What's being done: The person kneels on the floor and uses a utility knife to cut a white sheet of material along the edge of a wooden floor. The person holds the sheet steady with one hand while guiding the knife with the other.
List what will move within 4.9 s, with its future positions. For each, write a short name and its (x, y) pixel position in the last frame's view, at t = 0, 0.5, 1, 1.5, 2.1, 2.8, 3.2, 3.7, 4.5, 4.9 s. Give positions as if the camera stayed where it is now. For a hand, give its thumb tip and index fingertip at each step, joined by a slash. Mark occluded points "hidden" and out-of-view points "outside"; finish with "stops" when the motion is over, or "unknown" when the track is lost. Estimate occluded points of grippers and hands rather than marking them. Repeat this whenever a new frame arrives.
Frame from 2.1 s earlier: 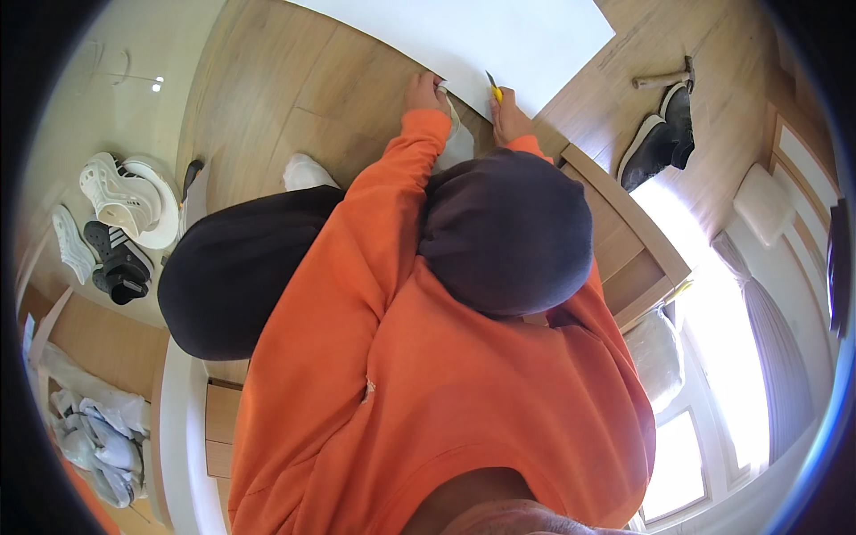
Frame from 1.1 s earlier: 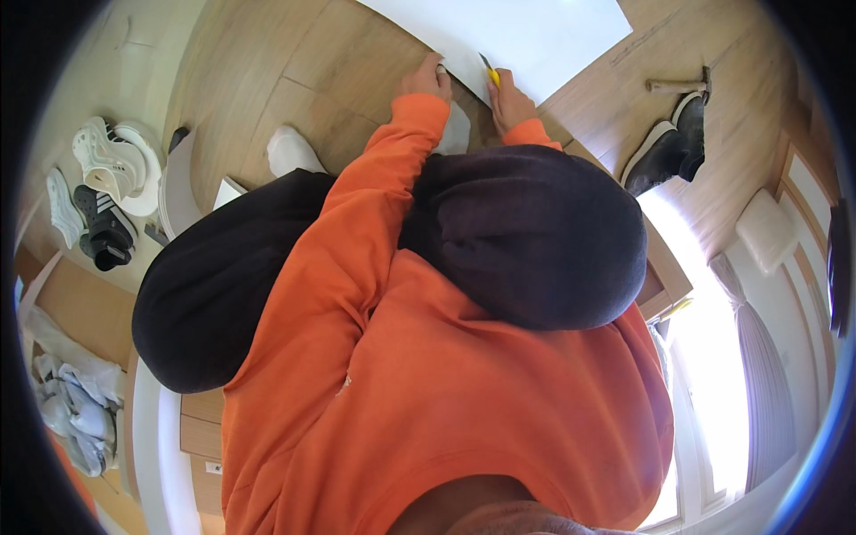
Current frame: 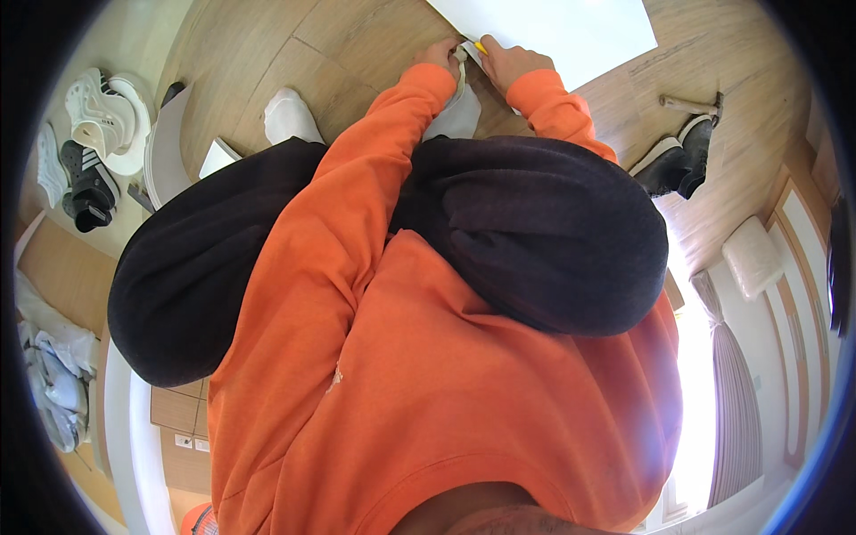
yellow utility knife: (479, 47) (478, 46) (480, 51) (477, 52) (484, 57) (490, 63) (487, 54) (488, 53) (488, 53) (481, 49)
left hand: (450, 56)/(457, 44) (452, 56)/(456, 46) (453, 56)/(456, 47) (453, 61)/(456, 54) (457, 62)/(456, 58) (454, 57)/(445, 57) (455, 60)/(446, 65) (459, 58)/(451, 63) stops
right hand: (481, 56)/(490, 50) (479, 54)/(488, 48) (484, 59)/(495, 57) (486, 66)/(491, 60) (488, 68)/(497, 66) (494, 73)/(501, 70) (488, 63)/(499, 61) stops

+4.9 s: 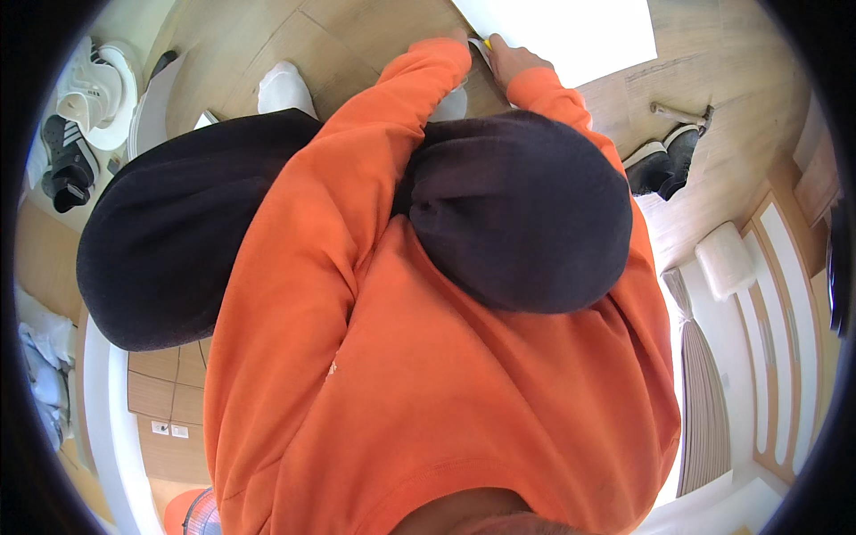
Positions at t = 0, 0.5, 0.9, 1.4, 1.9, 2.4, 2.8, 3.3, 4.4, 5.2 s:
yellow utility knife: (488, 43) (498, 56) (496, 54) (497, 55) (497, 58) (498, 60) (492, 56) (497, 62) (496, 65) (501, 72)
thin white trim strip: (476, 43) (482, 50) (482, 48) (484, 51) (483, 50) (484, 51) (481, 52) (485, 56) (478, 52) (474, 63)
left hand: (457, 54)/(452, 47) (462, 54)/(456, 49) (460, 54)/(454, 52) (460, 63)/(457, 59) (460, 63)/(454, 60) (458, 76)/(453, 71) (457, 80)/(453, 75) (458, 83)/(454, 78) (451, 69)/(478, 48) (469, 101)/(469, 83)
right hand: (493, 56)/(500, 53) (501, 65)/(507, 62) (501, 64)/(507, 62) (505, 68)/(508, 65) (502, 68)/(507, 66) (506, 74)/(509, 70) (503, 71)/(504, 66) (506, 74)/(507, 70) (510, 83)/(510, 77) (505, 80)/(514, 80)

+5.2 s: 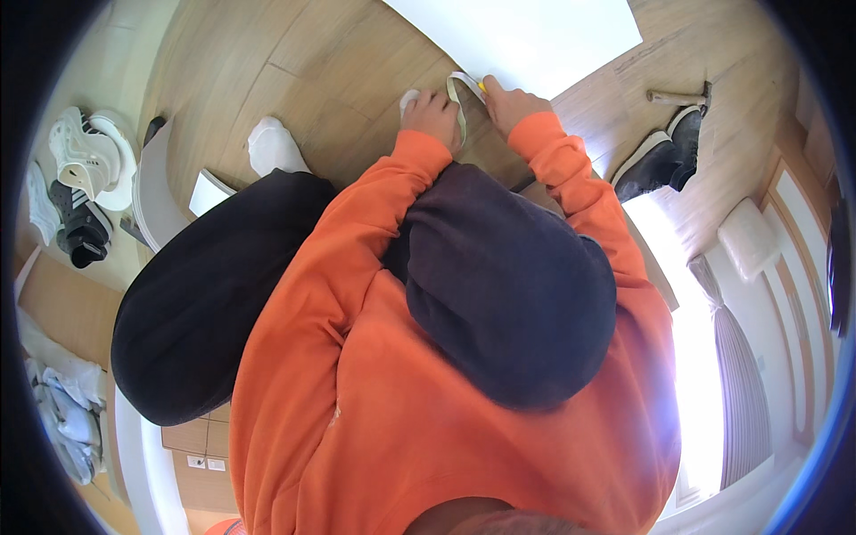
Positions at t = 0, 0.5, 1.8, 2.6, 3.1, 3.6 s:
yellow utility knife: (481, 86) (481, 81) (484, 87) (495, 105) (487, 92) (490, 100)
thin white trim strip: (453, 80) (466, 76) (472, 84) (475, 93) stops
left hand: (456, 121)/(453, 102) (458, 86)/(451, 79) (455, 101)/(451, 98) (454, 102)/(448, 99) (448, 107)/(443, 104) (444, 106)/(439, 101)
right hand: (487, 93)/(497, 90) (492, 95)/(496, 90) (498, 103)/(499, 96) (506, 114)/(505, 106) (501, 111)/(497, 99) (503, 115)/(500, 105)

